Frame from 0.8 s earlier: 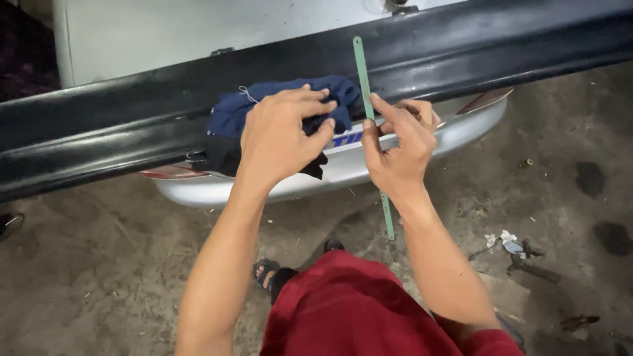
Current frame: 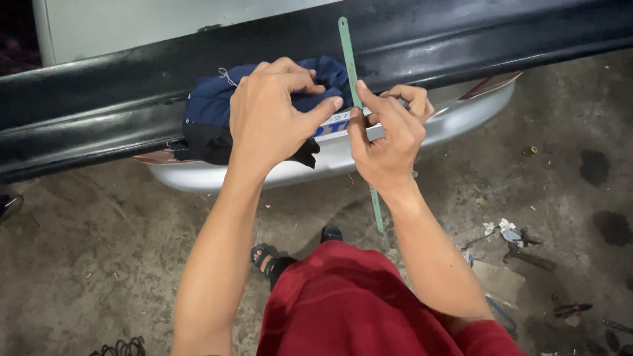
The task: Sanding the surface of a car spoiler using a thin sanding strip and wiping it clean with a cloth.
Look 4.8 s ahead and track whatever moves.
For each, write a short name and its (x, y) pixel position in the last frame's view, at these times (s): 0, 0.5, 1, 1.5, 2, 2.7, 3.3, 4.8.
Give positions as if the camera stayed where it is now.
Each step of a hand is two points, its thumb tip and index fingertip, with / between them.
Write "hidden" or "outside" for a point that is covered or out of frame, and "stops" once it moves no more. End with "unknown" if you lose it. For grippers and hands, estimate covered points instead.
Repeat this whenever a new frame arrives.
thin green sanding strip: (361, 125) (362, 126) (363, 129) (408, 118) (369, 133) (372, 134) (397, 146) outside
navy and black cloth: (259, 111) (262, 108) (261, 110) (262, 111) (265, 110) (274, 107) (299, 100) outside
left hand: (338, 100)/(324, 96) (338, 100)/(323, 97) (336, 106)/(322, 96) (336, 104)/(323, 95) (328, 107)/(332, 92) (343, 101)/(338, 91) (372, 99)/(364, 90) outside
right hand: (362, 107)/(357, 87) (361, 107)/(358, 84) (361, 108)/(359, 87) (410, 102)/(416, 73) (369, 112)/(364, 93) (372, 113)/(369, 91) (393, 117)/(407, 94) outside

